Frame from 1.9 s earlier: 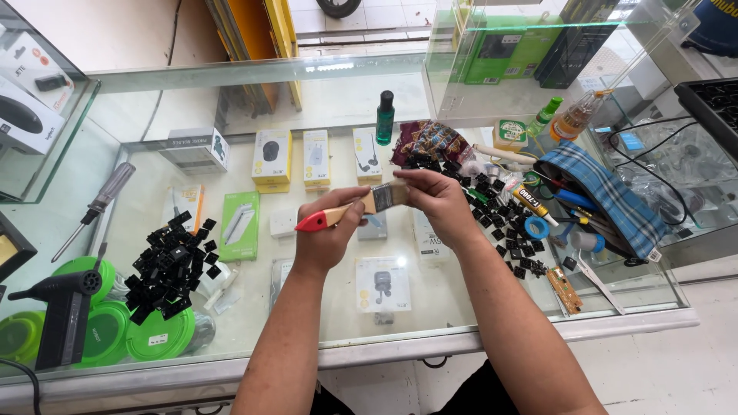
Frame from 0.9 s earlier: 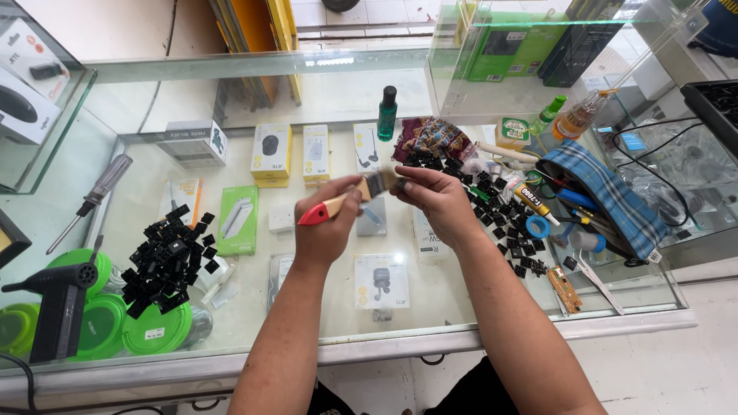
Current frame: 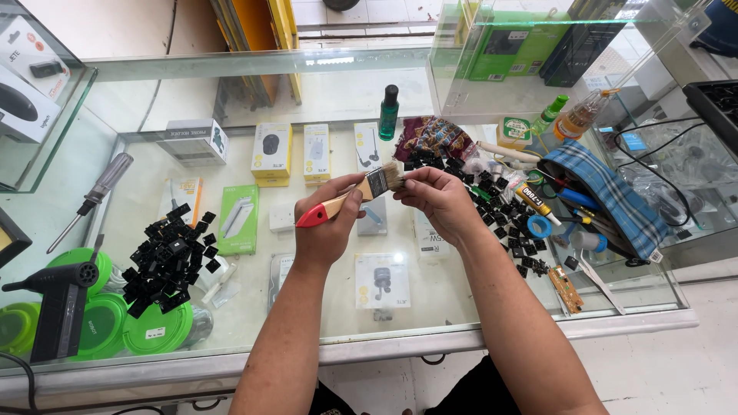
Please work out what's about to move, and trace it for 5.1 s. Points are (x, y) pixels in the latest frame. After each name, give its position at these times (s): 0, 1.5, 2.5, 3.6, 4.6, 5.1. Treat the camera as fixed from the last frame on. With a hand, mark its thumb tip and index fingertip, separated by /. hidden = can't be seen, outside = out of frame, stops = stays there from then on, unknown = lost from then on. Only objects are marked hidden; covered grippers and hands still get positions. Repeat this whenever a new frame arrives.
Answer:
left hand: (357, 191)/(360, 173) (363, 194)/(368, 175) (358, 198)/(366, 190) (359, 199)/(369, 191) (360, 200)/(371, 191) (353, 193)/(361, 177)
right hand: (407, 182)/(402, 174) (405, 187)/(401, 174) (406, 187)/(400, 171) (407, 189)/(400, 175) (407, 182)/(401, 168) (404, 191)/(417, 142)

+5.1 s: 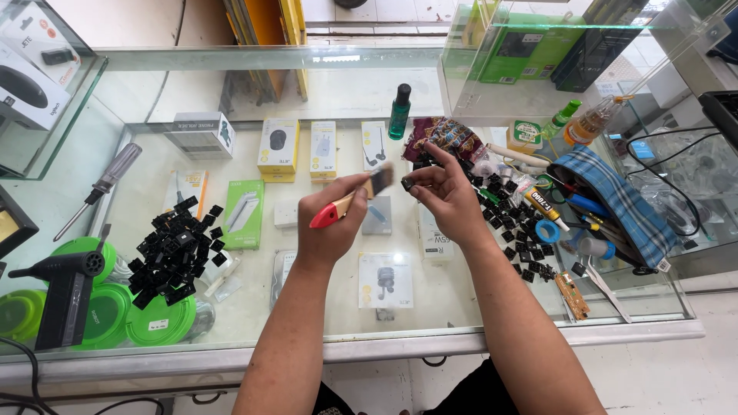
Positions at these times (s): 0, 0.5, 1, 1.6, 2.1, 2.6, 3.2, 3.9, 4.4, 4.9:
wooden paintbrush with red handle tip: (353, 198) (353, 190) (364, 182) (375, 183) (350, 186) (347, 190) (344, 193) (357, 206) (357, 203) (361, 200)
black keycap: (407, 183) (411, 179) (406, 186) (206, 204) (212, 185) stops
black keycap: hidden hidden hidden hidden hidden hidden (432, 165) (410, 186) (411, 186) (404, 182)
left hand: (362, 191)/(370, 176) (362, 185)/(366, 176) (365, 188)/(370, 169) (383, 191)/(383, 177) (360, 190)/(360, 170) (357, 186)/(361, 176) (348, 188)/(353, 169) (367, 197)/(375, 182) (359, 190)/(368, 178) (364, 195)/(372, 180)
right hand: (412, 191)/(427, 143) (416, 192)/(438, 138) (401, 197)/(397, 180) (209, 210)/(193, 198) (332, 274)/(318, 259) (517, 191)/(520, 178) (441, 170)/(436, 152) (413, 186)/(406, 176) stops

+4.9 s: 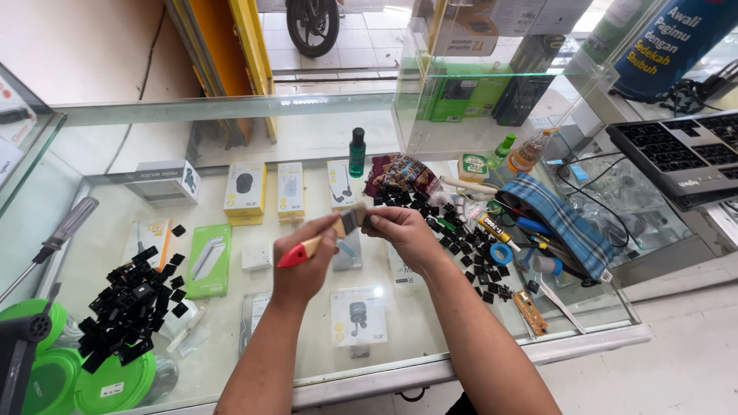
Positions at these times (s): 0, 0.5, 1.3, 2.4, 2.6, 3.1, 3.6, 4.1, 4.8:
wooden paintbrush with red handle tip: (325, 236) (337, 253) (332, 242) (330, 236) (332, 236) (332, 248) (331, 241) (335, 244) (330, 240)
left hand: (328, 232)/(335, 217) (342, 242)/(353, 232) (339, 236)/(347, 224) (335, 228)/(339, 213) (338, 230)/(340, 214) (337, 237)/(348, 227) (334, 236)/(346, 225) stops

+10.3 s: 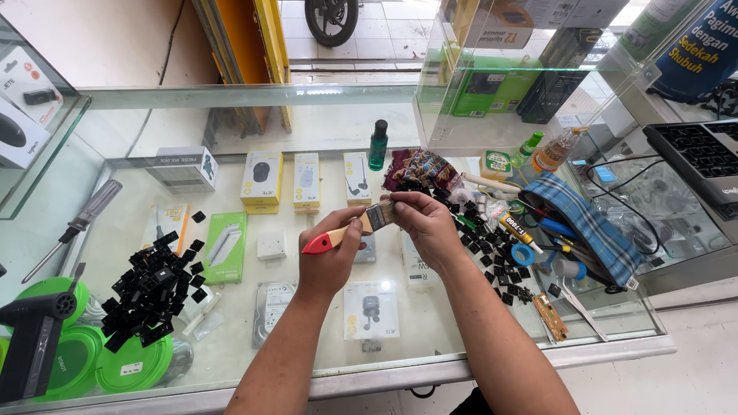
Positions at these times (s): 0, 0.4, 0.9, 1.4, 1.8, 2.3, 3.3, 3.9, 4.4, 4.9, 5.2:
wooden paintbrush with red handle tip: (351, 228) (356, 232) (352, 228) (355, 230) (321, 215) (330, 221) (329, 211) (315, 213) (337, 223) stops
black keycap: (392, 205) (390, 207) (390, 208) (395, 209) (379, 218) (241, 317) hidden hidden hidden hidden hidden
black keycap: hidden hidden hidden hidden hidden hidden hidden (420, 202) (399, 198) (385, 215) (389, 207)
left hand: (358, 223)/(365, 209) (364, 225)/(372, 211) (361, 222)/(367, 206) (366, 225)/(374, 209) (326, 208)/(331, 195) (337, 217)/(337, 203) (337, 212)/(333, 193) (319, 208)/(319, 194) (342, 219)/(347, 203) (347, 222)/(356, 212) (345, 217)/(352, 204)
right hand: (396, 205)/(392, 194) (395, 203)/(388, 193) (394, 206)/(392, 195) (396, 204)/(394, 196) (386, 225)/(382, 200) (245, 328)/(229, 318) (379, 258)/(373, 245) (420, 212)/(423, 200) (410, 198)/(405, 189) (394, 213)/(387, 203) (391, 209)/(388, 200)

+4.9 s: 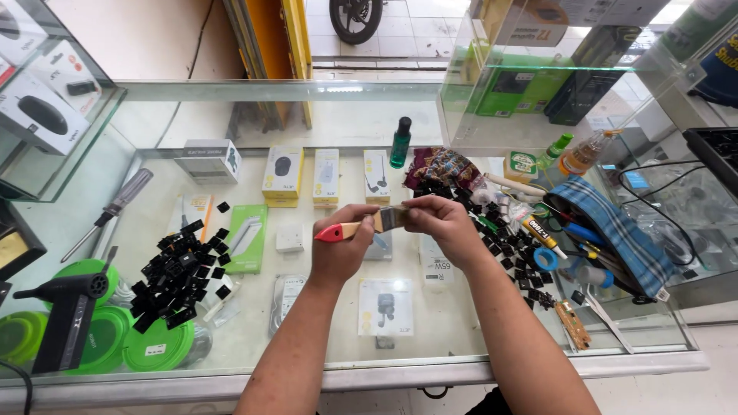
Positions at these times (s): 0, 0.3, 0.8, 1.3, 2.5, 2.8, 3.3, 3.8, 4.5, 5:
wooden paintbrush with red handle tip: (360, 226) (361, 222) (365, 234) (368, 232) (366, 223) (367, 221) (370, 222) (376, 228) (365, 223) (368, 224)
left hand: (367, 219)/(376, 209) (366, 214)/(373, 201) (373, 222)/(383, 212) (373, 220)/(385, 214) (376, 221)/(385, 208) (375, 218)/(385, 207) (376, 218)/(385, 207) (383, 221)/(391, 209) (372, 216)/(378, 202) (373, 216)/(377, 201)
right hand: (413, 212)/(407, 202) (411, 208)/(407, 199) (413, 209)/(418, 205) (416, 210)/(421, 207) (419, 200)/(410, 191) (417, 200)/(407, 191) (420, 199)/(407, 191) (418, 198)/(408, 192) (408, 217)/(421, 173) (410, 212)/(424, 168)

